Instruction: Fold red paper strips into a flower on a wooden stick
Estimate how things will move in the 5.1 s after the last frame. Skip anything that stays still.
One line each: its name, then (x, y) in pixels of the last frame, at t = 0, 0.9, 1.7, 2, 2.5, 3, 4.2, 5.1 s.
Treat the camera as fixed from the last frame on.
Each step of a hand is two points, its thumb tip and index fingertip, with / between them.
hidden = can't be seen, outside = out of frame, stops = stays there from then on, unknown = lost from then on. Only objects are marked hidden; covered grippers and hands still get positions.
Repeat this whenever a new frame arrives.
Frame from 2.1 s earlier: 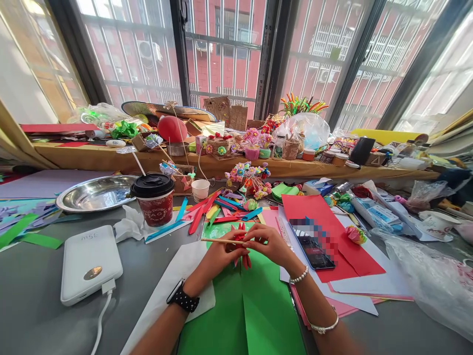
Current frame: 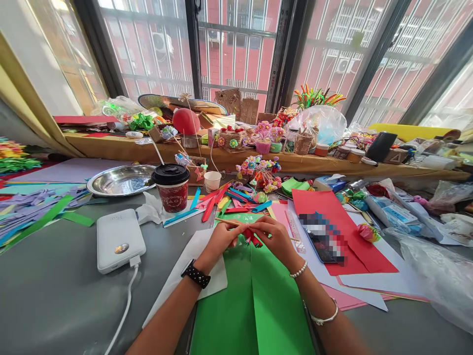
red folded paper flower: (251, 238) (253, 244) (252, 241) (253, 235) (252, 229) stops
left hand: (249, 225)/(249, 231) (255, 233)/(254, 238) (250, 230)/(250, 233) (252, 228)/(251, 228) (252, 233)/(247, 211) (254, 234)/(245, 207) stops
right hand: (254, 229)/(247, 227) (253, 226)/(260, 238) (250, 226)/(251, 239) (252, 226)/(250, 234) stops

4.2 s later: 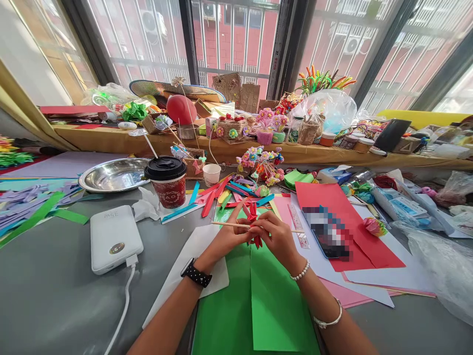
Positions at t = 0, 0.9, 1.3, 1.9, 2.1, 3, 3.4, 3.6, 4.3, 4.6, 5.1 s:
red folded paper flower: (253, 223) (252, 224) (252, 224) (252, 224) (252, 225) (254, 228) (254, 226) (254, 224) (250, 212) stops
thin wooden stick: (234, 225) (232, 226) (233, 225) (234, 225) (264, 201) (253, 216) (268, 198) (267, 198) (273, 196) (265, 201) (261, 210)
left hand: (258, 232)/(249, 202) (257, 234)/(249, 202) (258, 234)/(250, 202) (256, 231)/(250, 202) (257, 232)/(248, 202) (258, 235)/(254, 209) (257, 231)/(257, 215) (255, 227)/(260, 223) (248, 217)/(247, 209) (245, 214)/(239, 209) (244, 213)/(234, 214)
right hand: (254, 227)/(251, 227) (252, 229)/(249, 230) (253, 229)/(249, 229) (254, 228)/(252, 227) (267, 218)/(269, 212) (258, 224)/(257, 226) (269, 214)/(265, 215) (270, 211)/(268, 204) (270, 211)/(270, 211) (266, 216)/(271, 210) (265, 216)/(265, 214)

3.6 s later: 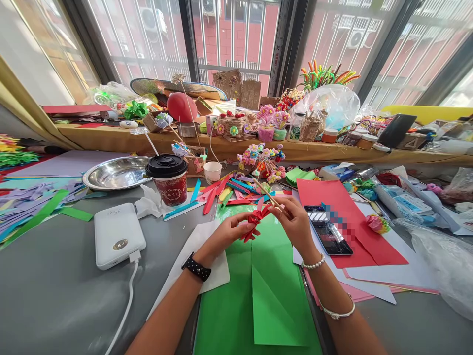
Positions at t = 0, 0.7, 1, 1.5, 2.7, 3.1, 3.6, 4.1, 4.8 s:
red folded paper flower: (255, 221) (251, 209) (251, 206) (248, 208) (244, 208) (241, 208) (242, 210) (246, 209) (247, 223)
thin wooden stick: (268, 195) (274, 193) (267, 199) (262, 208) (262, 205) (249, 219) (251, 210) (264, 204) (251, 213)
left hand: (257, 224)/(261, 220) (249, 214)/(248, 206) (246, 212)/(240, 206) (245, 210)/(235, 211) (246, 212)/(243, 208) (243, 212)/(239, 209) (241, 210)/(238, 208) (248, 213)/(234, 198) (249, 224)/(252, 218)
right hand: (271, 208)/(269, 201) (271, 208)/(271, 208) (267, 213)/(272, 207) (266, 213)/(266, 212) (258, 219)/(258, 217) (252, 227)/(250, 225) (259, 221)/(254, 213) (263, 214)/(261, 219) (257, 219)/(254, 219)

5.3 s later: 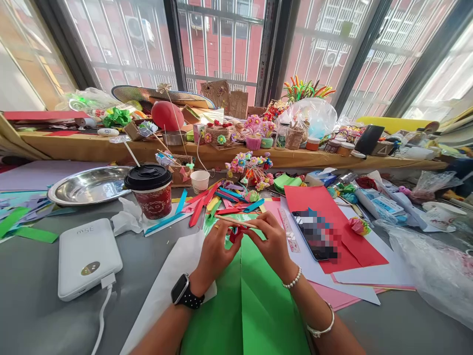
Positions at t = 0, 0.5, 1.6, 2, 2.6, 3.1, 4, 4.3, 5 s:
left hand: (240, 234)/(238, 227) (243, 234)/(240, 225) (241, 235)/(240, 228) (241, 235)/(240, 228) (242, 238)/(243, 234) (241, 237)/(244, 233) (240, 236)/(240, 237) stops
right hand: (247, 230)/(244, 224) (248, 230)/(246, 224) (245, 235)/(249, 230) (246, 235)/(250, 231) (244, 238)/(248, 233) stops

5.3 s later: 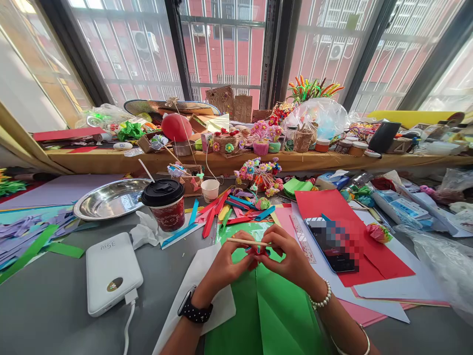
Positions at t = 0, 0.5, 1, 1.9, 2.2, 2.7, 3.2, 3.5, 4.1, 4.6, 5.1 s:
red folded paper flower: (256, 253) (255, 279) (258, 279) stops

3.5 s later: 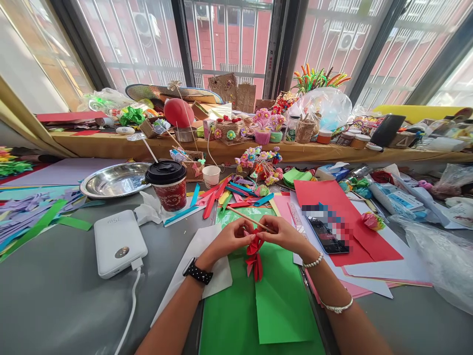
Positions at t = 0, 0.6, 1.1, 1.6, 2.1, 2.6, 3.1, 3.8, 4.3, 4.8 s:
red folded paper flower: (254, 255) (255, 254) (254, 253) (254, 253) (254, 254) (254, 254) (254, 251) (253, 235) (252, 237) (250, 230)
thin wooden stick: (248, 219) (246, 218) (247, 216) (245, 217) (245, 217) (246, 218) (250, 214) (248, 216) (248, 224) (240, 236)

